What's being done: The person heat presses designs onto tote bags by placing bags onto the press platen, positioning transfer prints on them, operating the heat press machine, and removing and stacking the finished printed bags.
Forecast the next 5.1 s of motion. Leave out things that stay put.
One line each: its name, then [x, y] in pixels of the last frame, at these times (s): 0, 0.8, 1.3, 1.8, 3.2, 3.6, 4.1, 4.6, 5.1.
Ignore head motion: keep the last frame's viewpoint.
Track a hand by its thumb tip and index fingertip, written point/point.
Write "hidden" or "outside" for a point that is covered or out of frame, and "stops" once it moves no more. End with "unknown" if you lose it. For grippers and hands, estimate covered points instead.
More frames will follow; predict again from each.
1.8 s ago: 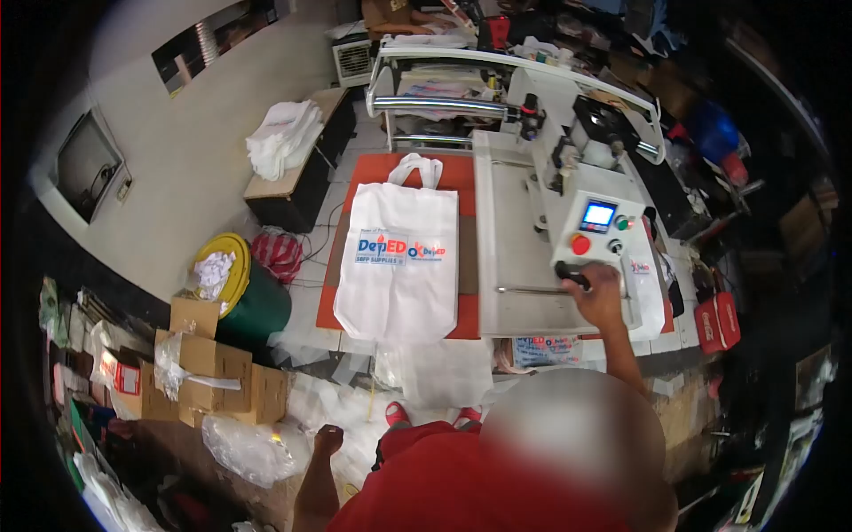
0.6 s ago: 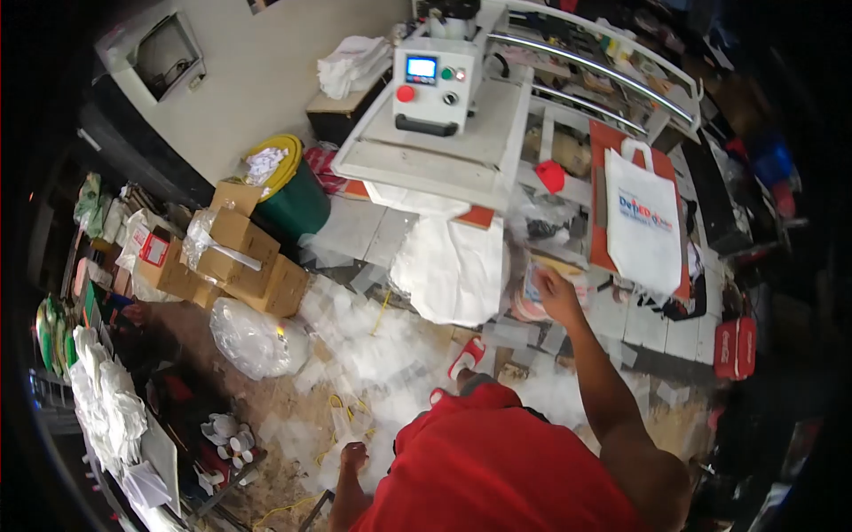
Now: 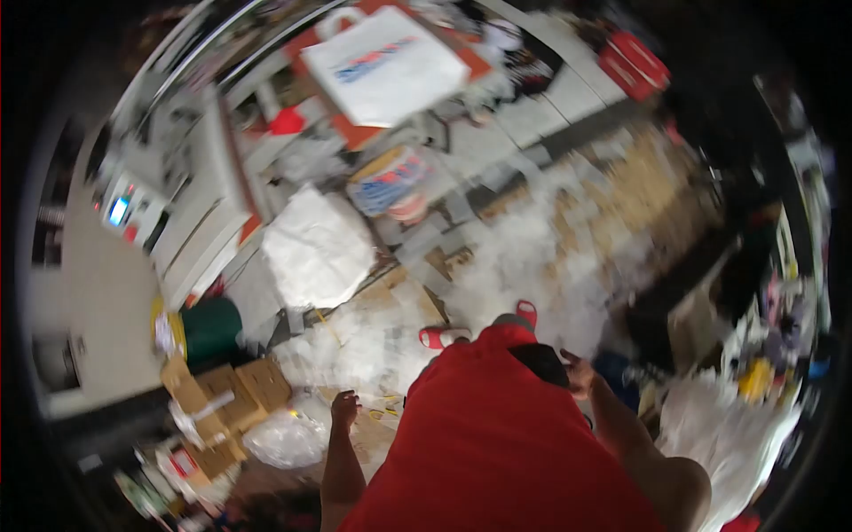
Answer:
left hand: [353, 393]/[353, 388] [496, 352]/[492, 346] unknown
right hand: [565, 349]/[543, 369] [634, 390]/[610, 396] [645, 395]/[618, 401] [647, 386]/[623, 397] [646, 378]/[619, 391] stops

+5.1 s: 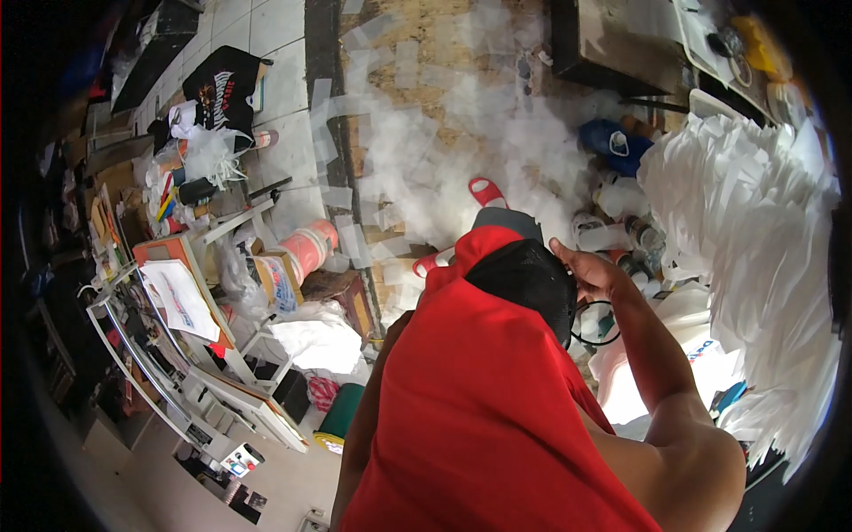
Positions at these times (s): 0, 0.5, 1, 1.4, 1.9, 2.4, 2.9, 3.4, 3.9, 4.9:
clear DepEd transfer film: [178, 297] [178, 297] [178, 297] [178, 297] [178, 297] [178, 297] [178, 297] [178, 297] [178, 297] [157, 208]
right hand: [557, 237]/[544, 269] [537, 242]/[538, 263] [538, 244]/[548, 259] [538, 243]/[545, 262] [539, 243]/[545, 261] [531, 245]/[537, 260] [519, 220]/[534, 237] [397, 237]/[410, 239] [214, 324]/[211, 320] [129, 205]/[130, 197]

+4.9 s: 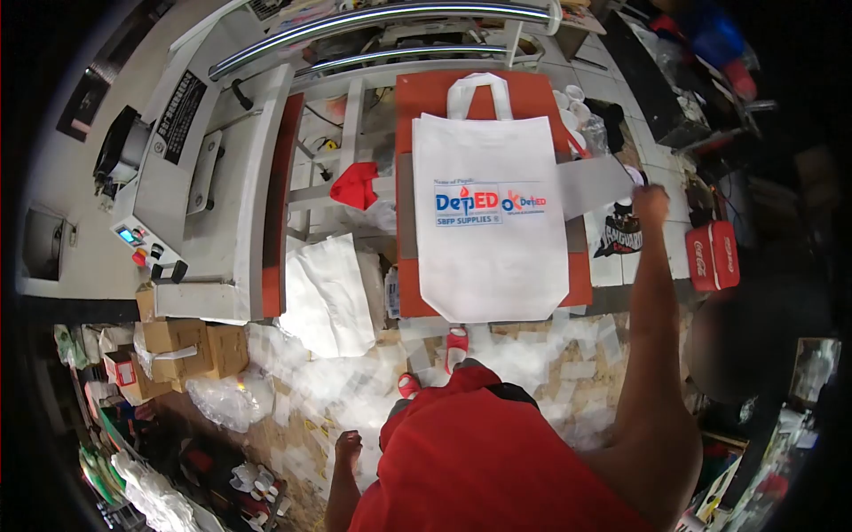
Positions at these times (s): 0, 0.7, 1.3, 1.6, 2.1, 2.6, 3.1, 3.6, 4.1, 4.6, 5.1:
white tote bag: [326, 298] [326, 298] [335, 319] [331, 352] [356, 388] [515, 68] [502, 216] [491, 214] [492, 215] [495, 216] [485, 213]
left hand: [360, 434]/[357, 430] [358, 428]/[358, 425] [383, 528]/[382, 528] [338, 458]/[337, 454] [292, 380]/[295, 370] [245, 173]/[203, 107] [421, 183]/[418, 159] [430, 211]/[426, 184] [433, 269]/[413, 263] [436, 270]/[420, 261] [358, 353]/[347, 347]
right hand: [640, 182]/[646, 188] [514, 341]/[519, 347] [366, 296]/[377, 289] [339, 347]/[339, 336] [401, 374]/[410, 372] [752, 165]/[757, 133] [578, 172]/[570, 167] [554, 194]/[556, 185] [563, 253]/[571, 257] [569, 255]/[576, 253] [482, 203]/[470, 187]

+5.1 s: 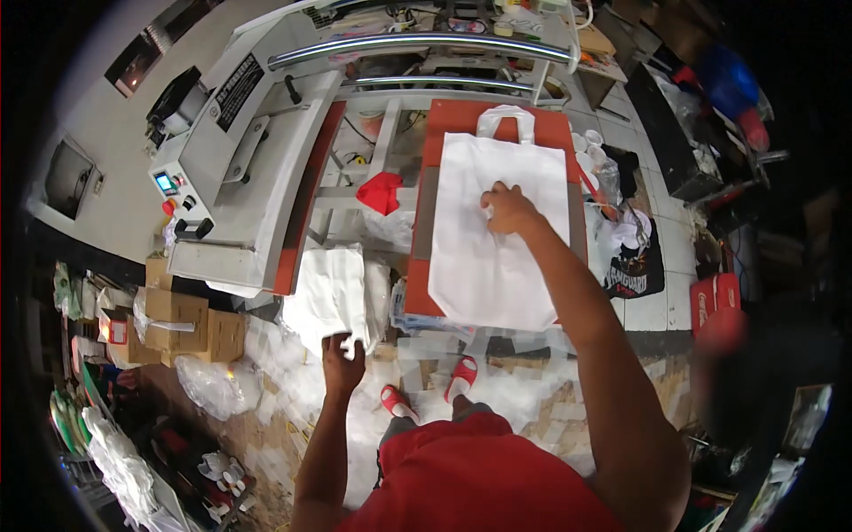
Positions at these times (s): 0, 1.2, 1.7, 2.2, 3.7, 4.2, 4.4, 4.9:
clear DepEd transfer film: [415, 317] [442, 304] [459, 282] [491, 241] [506, 214] stops
left hand: [357, 340]/[348, 333] [326, 493]/[324, 495] [332, 461]/[330, 463] [371, 341]/[368, 336] unknown
right hand: [494, 217]/[485, 202] [470, 297]/[476, 295] [456, 324]/[456, 315] [550, 231]/[549, 227] [542, 249]/[550, 230] [565, 232]/[575, 219] [459, 221]/[452, 209] [193, 251]/[190, 229]

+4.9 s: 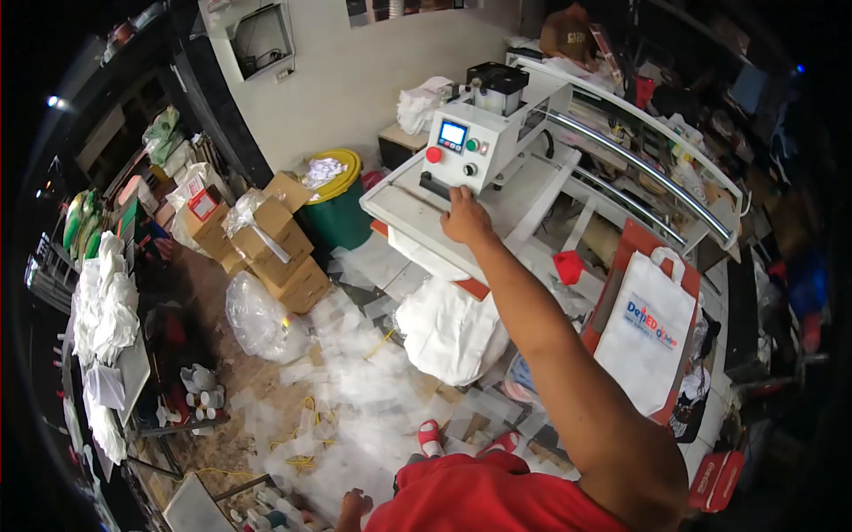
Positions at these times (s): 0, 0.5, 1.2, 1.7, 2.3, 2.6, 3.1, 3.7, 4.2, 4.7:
white heat press head with control panel: [477, 166] [552, 205] [666, 293] [693, 318] stops
clear DepEd transfer film: hidden [460, 203] [460, 203] [460, 203] [460, 203] [460, 203] [463, 212] [349, 188] [339, 353] hidden
left hand: [365, 493]/[357, 488] [340, 454]/[341, 453] [371, 405]/[369, 404] [369, 372]/[369, 372] [322, 309]/[320, 313] [363, 219]/[364, 214] [490, 225]/[488, 221] [331, 208]/[331, 217] [300, 353]/[293, 358] [342, 327]/[339, 329]
right hand: [447, 208]/[454, 189] [525, 245]/[536, 240] [646, 319]/[655, 318] [555, 291]/[559, 284] [669, 333]/[672, 333] [629, 314]/[637, 310] [465, 263]/[473, 249] [511, 306]/[514, 309] [482, 350]/[486, 354] [482, 352]/[487, 355]

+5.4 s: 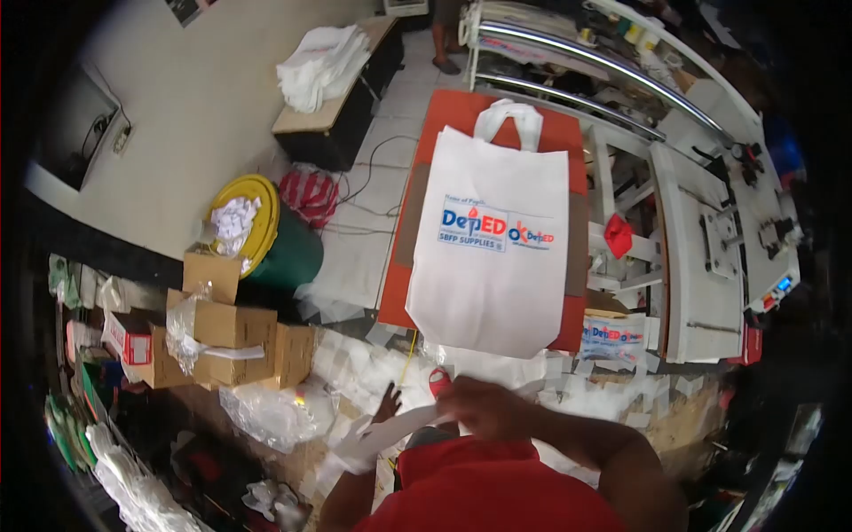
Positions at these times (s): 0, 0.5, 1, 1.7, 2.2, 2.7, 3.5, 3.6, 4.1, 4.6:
white tote bag: [386, 436] [495, 242] stops
clear DepEd transfer film: [614, 338] [614, 338] [614, 338] [614, 338] [614, 338] [612, 337] [637, 330] [610, 283] [490, 217] [503, 228]
left hand: [406, 411]/[397, 398] [426, 249]/[416, 225] [434, 255]/[429, 236] [459, 278]/[465, 234] [374, 398]/[368, 391] [460, 424]/[453, 422] [500, 394]/[503, 384] [466, 356]/[475, 344] [358, 218]/[357, 204] [461, 257]/[462, 230]
right hand: [453, 414]/[440, 410] [560, 220]/[566, 217] [527, 229]/[522, 207] [523, 257]/[519, 221] [610, 351]/[612, 347] [638, 330]/[645, 332] [657, 316]/[661, 304] [631, 274]/[632, 262] [550, 211]/[552, 201] [539, 263]/[551, 240]

